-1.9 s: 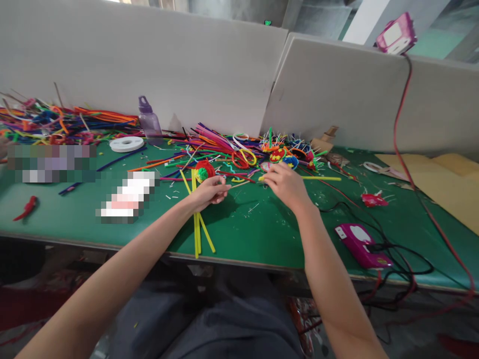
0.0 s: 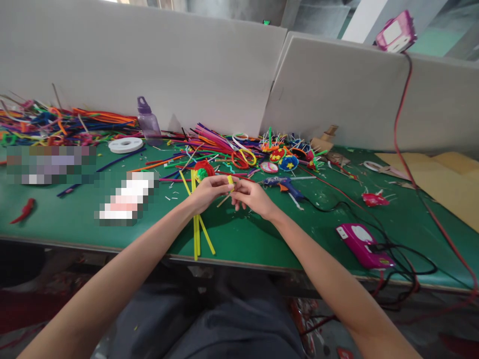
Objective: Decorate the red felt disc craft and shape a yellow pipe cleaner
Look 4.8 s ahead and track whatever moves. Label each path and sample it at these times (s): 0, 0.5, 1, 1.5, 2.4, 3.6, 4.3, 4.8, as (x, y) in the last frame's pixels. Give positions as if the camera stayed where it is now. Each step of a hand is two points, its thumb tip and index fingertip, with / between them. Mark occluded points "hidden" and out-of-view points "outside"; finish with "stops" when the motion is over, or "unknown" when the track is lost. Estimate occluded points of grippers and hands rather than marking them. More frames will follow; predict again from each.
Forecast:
yellow pipe cleaner: (231, 183) (231, 184) (253, 209) (251, 215) (251, 224) (256, 214) (249, 197) (253, 199)
left hand: (235, 187)/(240, 184) (234, 188)/(239, 183) (236, 189)/(238, 189) (236, 188)/(234, 197) (240, 195)/(235, 205) (240, 193)/(236, 198) (237, 186)/(229, 188) (236, 185)/(230, 186)
right hand: (228, 193)/(233, 194) (231, 193)/(236, 191) (239, 182)/(239, 184) (238, 186)/(234, 188) (240, 191)/(237, 194) (242, 185)/(240, 187) (235, 193)/(234, 191) (235, 190)/(234, 194)

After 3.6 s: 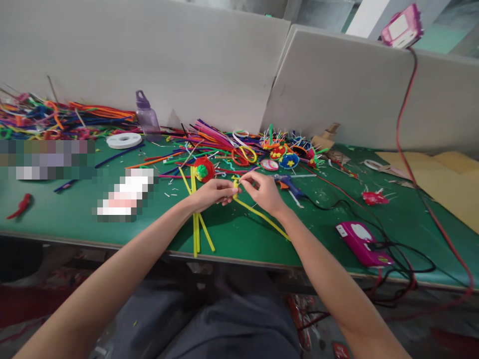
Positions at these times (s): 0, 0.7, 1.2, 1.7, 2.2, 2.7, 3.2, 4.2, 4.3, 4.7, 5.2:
yellow pipe cleaner: (256, 211) (249, 194) (253, 197) (237, 189) (247, 213) (244, 212) (247, 203) (242, 213) (242, 212) (256, 199) (261, 192)
left hand: (240, 190)/(236, 195) (237, 183)/(229, 185) (236, 182)/(230, 183) (231, 179)/(227, 182) (237, 183)/(229, 190) stops
right hand: (242, 182)/(241, 184) (235, 190)/(234, 188) (235, 187)/(234, 191) (237, 187)/(231, 183) (237, 189)/(233, 192) (237, 189)/(234, 194) (236, 185)/(238, 189) (240, 186)/(239, 193) (239, 185)/(238, 192) (235, 182)/(240, 188) (240, 179)/(241, 180)

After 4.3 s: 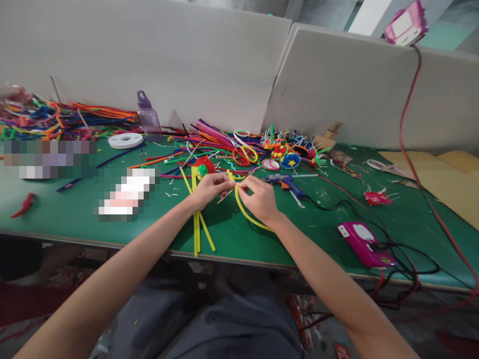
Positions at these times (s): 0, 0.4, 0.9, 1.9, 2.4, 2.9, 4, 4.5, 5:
yellow pipe cleaner: (242, 211) (256, 198) (261, 192) (255, 180) (255, 191) (255, 192) (255, 194) stops
left hand: (236, 183)/(230, 190) (235, 183)/(231, 189) (236, 181)/(231, 188) (230, 173)/(236, 178) (233, 176)/(234, 186) (236, 180)/(233, 192) (238, 186)/(234, 199) stops
right hand: (240, 185)/(238, 192) (235, 182)/(240, 188) (240, 179)/(242, 180) (264, 163)/(258, 160) (252, 175)/(246, 174) (255, 176)/(246, 178) (253, 178)/(246, 182) (253, 179)/(246, 183) (248, 182)/(241, 184)

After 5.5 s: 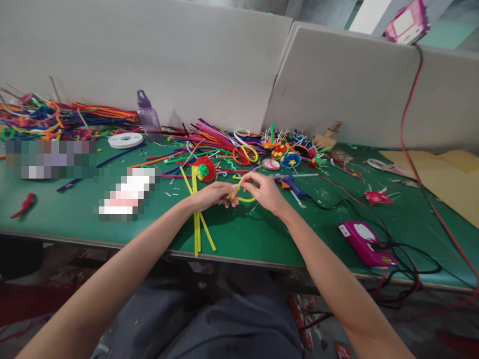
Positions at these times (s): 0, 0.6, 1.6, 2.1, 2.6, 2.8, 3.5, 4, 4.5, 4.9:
yellow pipe cleaner: (252, 198) (248, 199) (238, 172) (246, 178) (256, 178) (251, 173) (256, 176) stops
left hand: (239, 185)/(235, 199) (239, 182)/(236, 195) (234, 177)/(232, 180) (229, 172)/(225, 178) (236, 181)/(230, 187) (237, 185)/(232, 187) (236, 190)/(232, 176) (234, 188)/(240, 180) (231, 186)/(235, 180) (233, 189)/(239, 183)
right hand: (243, 183)/(242, 185) (240, 180)/(243, 187) (232, 190)/(239, 201) (252, 179)/(264, 194) (270, 165)/(279, 183) (245, 178)/(257, 192) (238, 184)/(244, 196) stops

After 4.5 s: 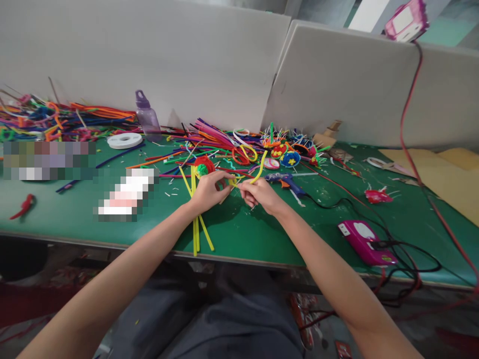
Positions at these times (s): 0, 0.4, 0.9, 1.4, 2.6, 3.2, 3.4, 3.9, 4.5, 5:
left hand: (230, 186)/(235, 179) (232, 189)/(238, 183) (228, 191)/(234, 187) (232, 184)/(235, 179) (237, 184)/(231, 185) (236, 189)/(234, 182) (235, 189)/(234, 183) (238, 189)/(235, 184) (239, 191)/(229, 189) (239, 194)/(238, 184)
right hand: (238, 186)/(244, 196) (238, 187)/(244, 197) (238, 189)/(245, 199) (240, 187)/(247, 198) (242, 185)/(249, 197) (238, 185)/(245, 195) (240, 185)/(246, 194) (242, 186)/(247, 196) (241, 194)/(250, 203) (245, 192)/(253, 202)

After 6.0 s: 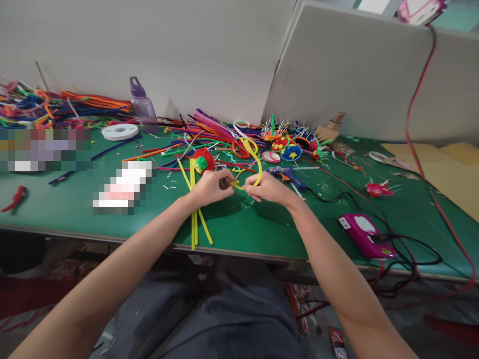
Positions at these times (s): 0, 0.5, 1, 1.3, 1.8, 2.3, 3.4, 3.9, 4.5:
left hand: (229, 189)/(233, 184) (233, 192)/(235, 186) (236, 189)/(232, 189) (239, 188)/(236, 189) (240, 184)/(239, 180) (238, 186)/(237, 185) (237, 185)/(235, 187) (236, 182)/(232, 184) (239, 186)/(234, 189)
right hand: (247, 190)/(256, 197) (248, 190)/(256, 197) (250, 190)/(259, 197) (252, 188)/(261, 195) (238, 182)/(240, 183) (236, 185)/(241, 186) (236, 181)/(238, 182) (238, 179)/(242, 181) (240, 184)/(241, 188)

